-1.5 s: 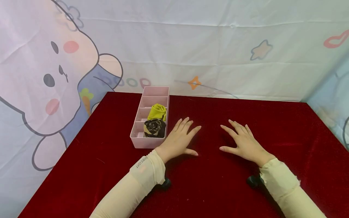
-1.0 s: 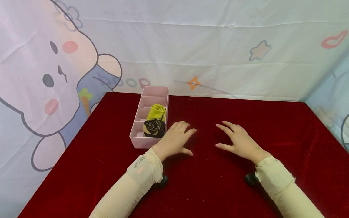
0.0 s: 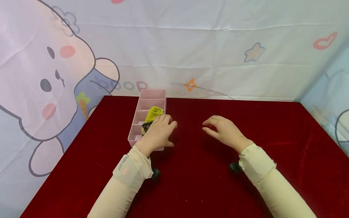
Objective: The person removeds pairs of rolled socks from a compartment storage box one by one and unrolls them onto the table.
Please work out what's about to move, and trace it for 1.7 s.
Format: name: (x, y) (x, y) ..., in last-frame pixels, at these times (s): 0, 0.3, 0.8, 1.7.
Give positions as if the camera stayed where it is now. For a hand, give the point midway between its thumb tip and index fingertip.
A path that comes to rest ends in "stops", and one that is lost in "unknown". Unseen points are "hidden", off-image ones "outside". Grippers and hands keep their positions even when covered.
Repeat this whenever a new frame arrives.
left hand: (173, 135) (167, 132) (156, 129) (142, 130)
right hand: (201, 126) (195, 127) (183, 127) (164, 125)

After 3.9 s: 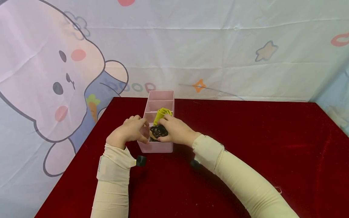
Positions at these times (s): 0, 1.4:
brown argyle sock: (158, 133) (164, 126)
right hand: (158, 131) (167, 121)

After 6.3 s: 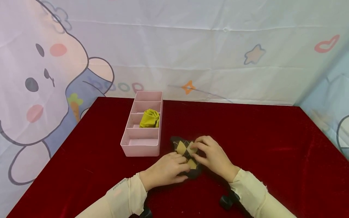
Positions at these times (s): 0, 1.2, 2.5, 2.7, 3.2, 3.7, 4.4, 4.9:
brown argyle sock: (187, 154) (189, 152) (188, 150) stops
right hand: (189, 150) (192, 139) (192, 130) (192, 130) (190, 132) (191, 130) (192, 125) (193, 125)

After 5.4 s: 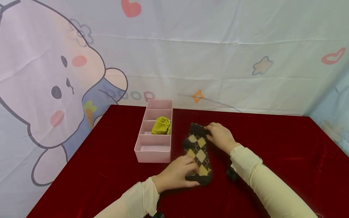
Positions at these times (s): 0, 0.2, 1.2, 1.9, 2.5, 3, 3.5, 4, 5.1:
brown argyle sock: (198, 153) (199, 153) (199, 152) (198, 151) (198, 150) (198, 150) (197, 150) (198, 150) (209, 147)
left hand: (196, 174) (196, 175) (195, 175) (195, 174) (195, 175) (195, 174) (195, 172) (195, 171) (211, 169)
right hand: (203, 131) (203, 131) (204, 128) (205, 122) (205, 120) (204, 120) (202, 122) (202, 121) (210, 119)

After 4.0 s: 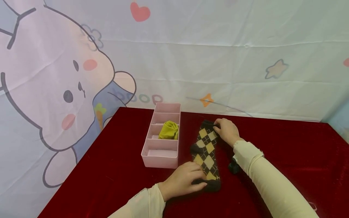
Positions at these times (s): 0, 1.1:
brown argyle sock: (206, 155) (217, 153)
left hand: (203, 178) (220, 177)
right hand: (211, 125) (218, 123)

